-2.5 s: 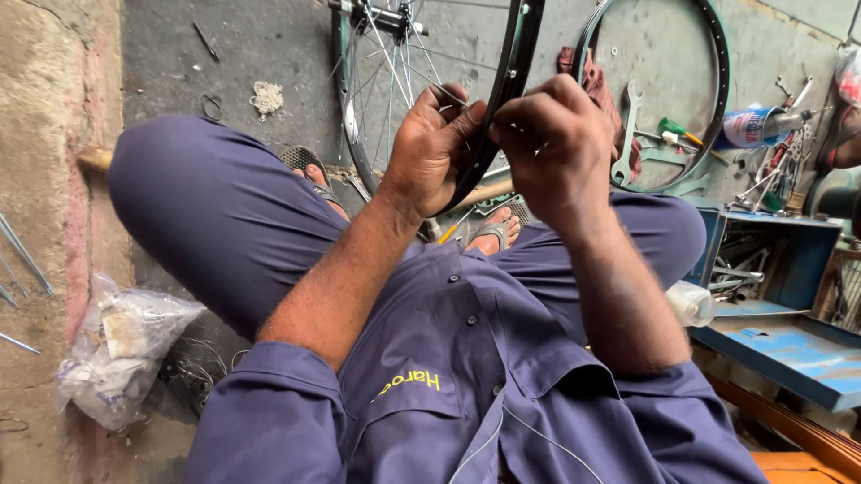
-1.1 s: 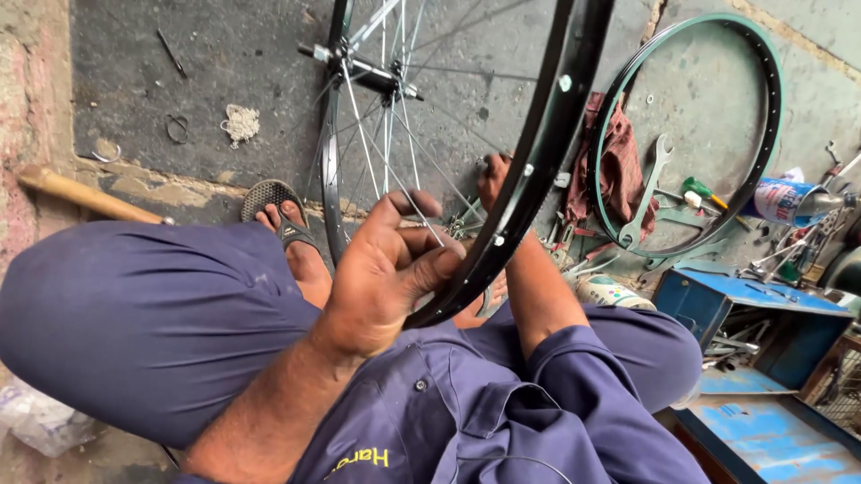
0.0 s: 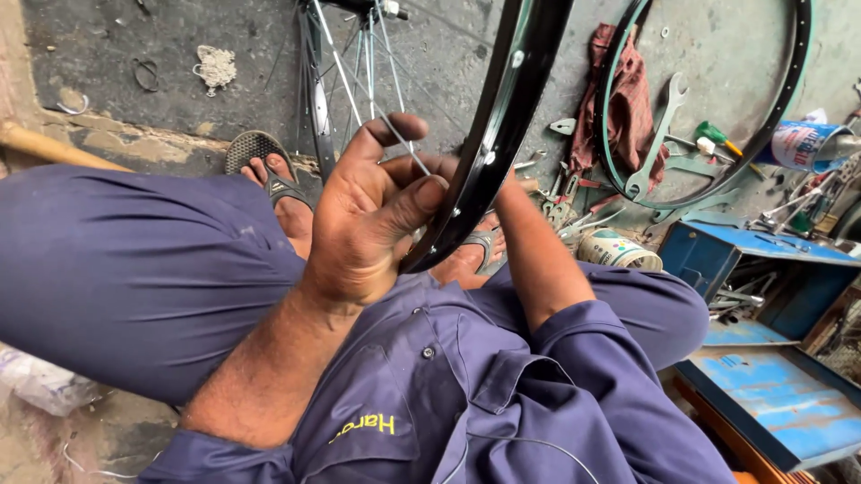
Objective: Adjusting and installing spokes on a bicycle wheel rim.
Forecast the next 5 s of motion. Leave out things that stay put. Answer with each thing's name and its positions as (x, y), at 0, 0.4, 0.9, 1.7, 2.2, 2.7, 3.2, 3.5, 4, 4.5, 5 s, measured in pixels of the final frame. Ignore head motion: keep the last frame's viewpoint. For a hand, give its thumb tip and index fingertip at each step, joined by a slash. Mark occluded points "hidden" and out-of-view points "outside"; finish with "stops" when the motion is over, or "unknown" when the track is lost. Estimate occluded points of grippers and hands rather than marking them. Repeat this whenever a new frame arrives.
black spoked bicycle wheel: (417, 60) (428, 78) (427, 159) (425, 237) (439, 223) (474, 244) (503, 222) (504, 224) (509, 217) (520, 210) (527, 199)
left hand: (435, 191)/(424, 129) (454, 218)/(445, 159) (468, 265)/(461, 217) (515, 313)/(534, 299) (492, 326)/(498, 316) (488, 337)/(497, 322) (472, 315)/(485, 311) (473, 315)/(491, 320) (474, 298)/(487, 278) (468, 274)/(489, 260) (467, 267)/(490, 245)
right hand: (486, 161)/(489, 159) (476, 154)/(477, 152) (813, 5)/(724, 66) (703, 44)/(653, 57) (713, 119)/(663, 157) (498, 371)/(511, 373) (494, 376)/(514, 375) (494, 369)/(514, 368) (511, 355)/(537, 321) (508, 365)/(545, 320) (507, 354)/(539, 303)

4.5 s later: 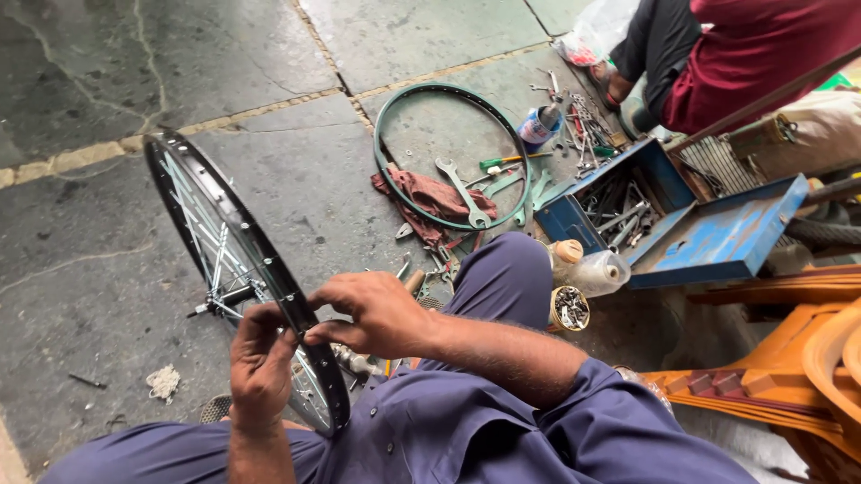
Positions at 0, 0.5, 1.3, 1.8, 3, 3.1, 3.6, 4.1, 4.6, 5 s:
black spoked bicycle wheel: (245, 280) (250, 274) (257, 279) (224, 303) (209, 297) (204, 298) (223, 283) (225, 286) (225, 292) (230, 285)
left hand: (292, 334)/(286, 316) (291, 332)/(283, 310) (286, 340)/(277, 324) (287, 335)/(279, 314) (294, 307)/(299, 298) (280, 312)/(281, 304) (292, 303)/(291, 294) (291, 304)/(292, 294) (298, 303)/(297, 297) (302, 302)/(302, 289)
right hand: (309, 344)/(310, 309) (312, 342)/(310, 307) (316, 346)/(312, 314) (302, 358)/(291, 320) (260, 244)/(262, 232) (277, 248)/(276, 240) (367, 286)/(363, 281) (339, 317)/(332, 310) (314, 319)/(313, 312) (316, 315)/(314, 280)

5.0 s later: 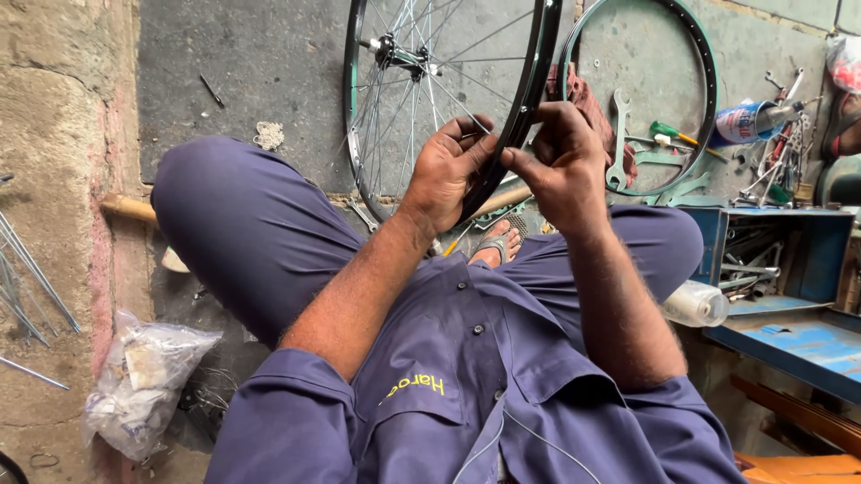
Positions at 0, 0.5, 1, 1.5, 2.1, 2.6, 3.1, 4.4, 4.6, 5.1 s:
black spoked bicycle wheel: (444, 70) (446, 84) (429, 99) (427, 101) (418, 102) (412, 99) (408, 98) (395, 68) (401, 70) (390, 74)
left hand: (488, 135)/(490, 124) (487, 136)/(489, 140) (495, 164)/(498, 137) (496, 167)/(498, 142) (497, 161)/(500, 141) (495, 155)/(497, 135) (495, 155)/(495, 137) (351, 120)/(338, 122) (354, 121)/(336, 111) (343, 99)/(335, 105)
right hand: (501, 154)/(522, 120) (498, 147)/(524, 118) (491, 154)/(517, 119) (491, 167)/(523, 133) (490, 163)/(518, 127) (487, 159)/(519, 124) (485, 157)/(513, 120) (442, 29)/(468, 5) (440, 35)/(464, 13) (416, 51)/(439, 20)

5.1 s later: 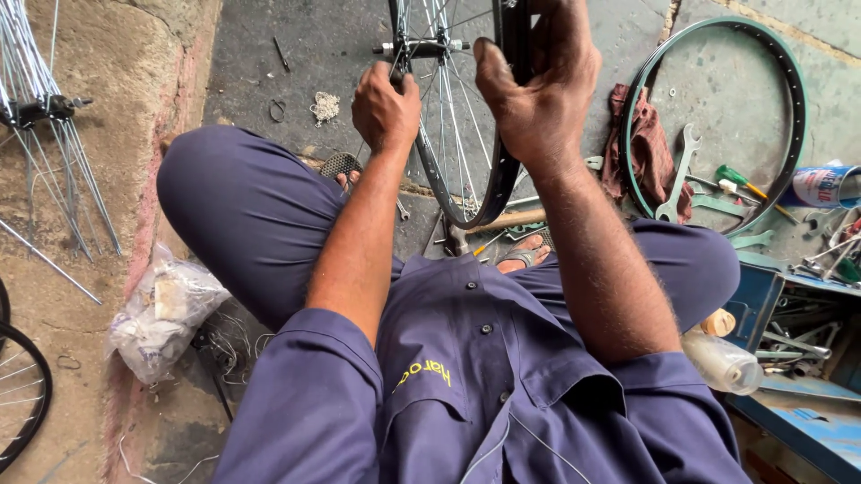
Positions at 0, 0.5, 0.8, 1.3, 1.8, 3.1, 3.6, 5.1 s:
left hand: (404, 78)/(395, 82) (400, 83)/(386, 77) (411, 89)/(398, 83) (410, 88)/(398, 87) (401, 83)/(396, 77) (426, 98)/(400, 80) (400, 109)/(381, 72) (445, 128)/(436, 129)
right hand: (484, 36)/(514, 8) (488, 39)/(520, 11) (488, 39)/(521, 11) (490, 39)/(521, 6) (487, 42)/(518, 13) (494, 42)/(520, 10) (500, 30)/(531, 6) (495, 24)/outside

